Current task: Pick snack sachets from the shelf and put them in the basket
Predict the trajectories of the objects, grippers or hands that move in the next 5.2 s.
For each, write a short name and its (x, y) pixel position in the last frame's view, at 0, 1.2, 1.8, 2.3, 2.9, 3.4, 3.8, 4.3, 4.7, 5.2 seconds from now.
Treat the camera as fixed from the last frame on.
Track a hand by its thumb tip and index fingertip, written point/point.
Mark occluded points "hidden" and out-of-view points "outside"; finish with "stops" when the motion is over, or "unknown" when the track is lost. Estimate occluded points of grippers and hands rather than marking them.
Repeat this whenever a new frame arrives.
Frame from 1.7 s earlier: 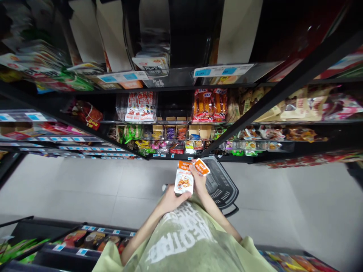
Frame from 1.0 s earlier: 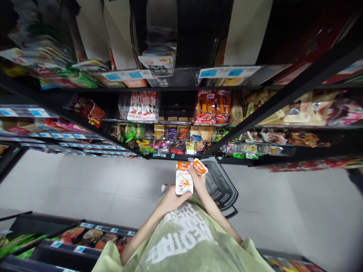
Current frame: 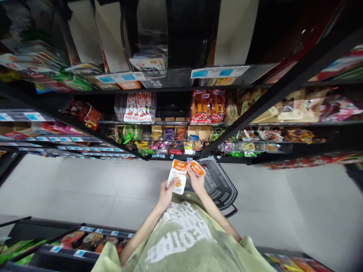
orange and white snack sachet: (196, 169) (195, 170) (193, 168) (190, 167) (187, 167) (193, 169) stops
left hand: (176, 178)/(180, 181) (182, 194)/(181, 189) (181, 190)/(179, 186) (177, 184)/(167, 169) (171, 183)/(175, 181) (174, 185)/(177, 182) (175, 185)/(178, 185) (178, 187)/(182, 186) (179, 185)/(184, 185) (178, 183)/(181, 181)
right hand: (188, 167)/(187, 164) (187, 168)/(187, 163) (186, 166)/(186, 162) (183, 164)/(182, 161) (179, 167)/(180, 162) (184, 168)/(184, 165) stops

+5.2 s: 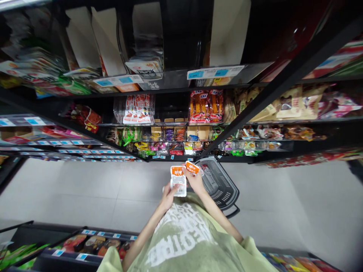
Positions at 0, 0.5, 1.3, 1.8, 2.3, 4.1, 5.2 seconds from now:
orange and white snack sachet: (179, 181) (177, 181) (175, 182) (169, 188) (169, 189) hidden hidden
orange and white snack sachet: (192, 169) (192, 169) (187, 169) (183, 173) (181, 174) hidden hidden
left hand: (178, 184)/(182, 181) (177, 183)/(179, 178) (175, 187)/(175, 177) (165, 183)/(177, 190) (161, 178)/(176, 184) unknown
right hand: (183, 169)/(182, 166) (183, 168)/(182, 165) (182, 168)/(178, 166) (173, 178)/(174, 172) (173, 175)/(173, 172) unknown

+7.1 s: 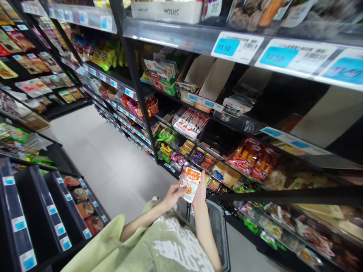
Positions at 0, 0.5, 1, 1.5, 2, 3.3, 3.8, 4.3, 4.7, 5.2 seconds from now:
orange and white snack sachet: (190, 184) (192, 185) (193, 184) (194, 185) (191, 189) (191, 187) (190, 188) (187, 189) stops
orange and white snack sachet: hidden hidden hidden hidden (198, 178) (200, 178) (199, 178) (194, 179) (194, 179) (190, 179)
left hand: (188, 188)/(188, 193) (191, 194)/(191, 196) (194, 193)/(192, 194) (194, 196)/(193, 195) (195, 196)/(193, 194) (193, 195)/(193, 193) (194, 194)/(193, 192) (184, 184)/(186, 189) (185, 186)/(186, 192) (181, 182)/(182, 180)
right hand: (201, 170)/(186, 168) (201, 170)/(190, 170) (206, 169)/(190, 169) (206, 172)/(191, 168) (195, 176)/(192, 171) (196, 174)/(196, 169) (196, 174)/(196, 170) (190, 176)/(190, 175) (190, 177)/(190, 175) (186, 177)/(186, 175)

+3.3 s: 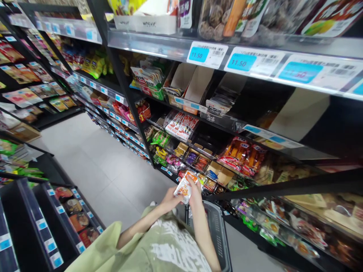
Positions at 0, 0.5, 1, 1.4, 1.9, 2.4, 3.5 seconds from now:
orange and white snack sachet: (184, 189) (182, 189) (179, 192) (180, 193) (177, 193) (180, 192) (178, 189)
orange and white snack sachet: (192, 179) (192, 180) (186, 180) (186, 180) (183, 181) hidden hidden
left hand: (186, 196)/(186, 195) (186, 195)/(186, 194) (177, 187)/(180, 192) (178, 188)/(180, 194) (174, 184)/(175, 182) (176, 184)/(176, 183) (180, 185)/(183, 183)
right hand: (188, 175)/(188, 170) (187, 175)/(188, 171) (182, 177)/(182, 176) (182, 178)/(182, 176) (178, 179)/(179, 177) (188, 181)/(186, 182) (189, 179)/(187, 182)

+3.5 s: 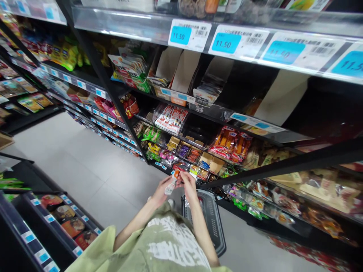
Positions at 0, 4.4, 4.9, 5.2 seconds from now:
orange and white snack sachet: (172, 184) (189, 198) stops
left hand: (173, 179)/(177, 177) (172, 221)/(173, 221) (171, 224)/(171, 224) (174, 233)/(174, 233)
right hand: (181, 173)/(180, 175) (202, 207)/(202, 205) (199, 219)/(197, 218) (201, 226)/(199, 225)

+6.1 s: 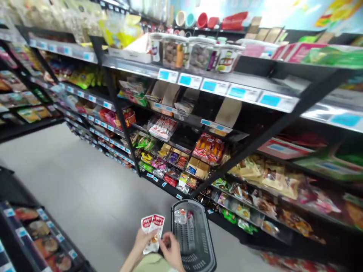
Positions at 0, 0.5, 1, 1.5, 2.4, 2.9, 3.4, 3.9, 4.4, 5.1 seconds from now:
red and white snack sachet: (149, 233) (145, 203) (131, 194) (126, 190) (129, 188) (130, 184) (135, 185) (134, 182) (133, 182) (136, 183)
red and white snack sachet: (158, 228) (157, 202) (147, 193) (138, 182) (136, 186) (135, 187) (140, 189) (140, 188) (138, 187) (142, 187)
left hand: (158, 230)/(156, 231) (150, 196)/(152, 198) (129, 181)/(138, 186) (124, 178)/(129, 179) (127, 185)/(129, 180) (132, 196)/(133, 180) (135, 202)/(138, 182) (134, 201)/(138, 181) (134, 200)/(137, 180) (137, 200)/(139, 181)
right hand: (159, 242)/(160, 239) (157, 195)/(158, 195) (149, 182)/(145, 186) (132, 178)/(135, 179) (132, 181)/(135, 176) (139, 181)/(138, 177) (145, 183)/(144, 180) (145, 181)/(144, 178) (143, 181)/(142, 177) (147, 181)/(145, 178)

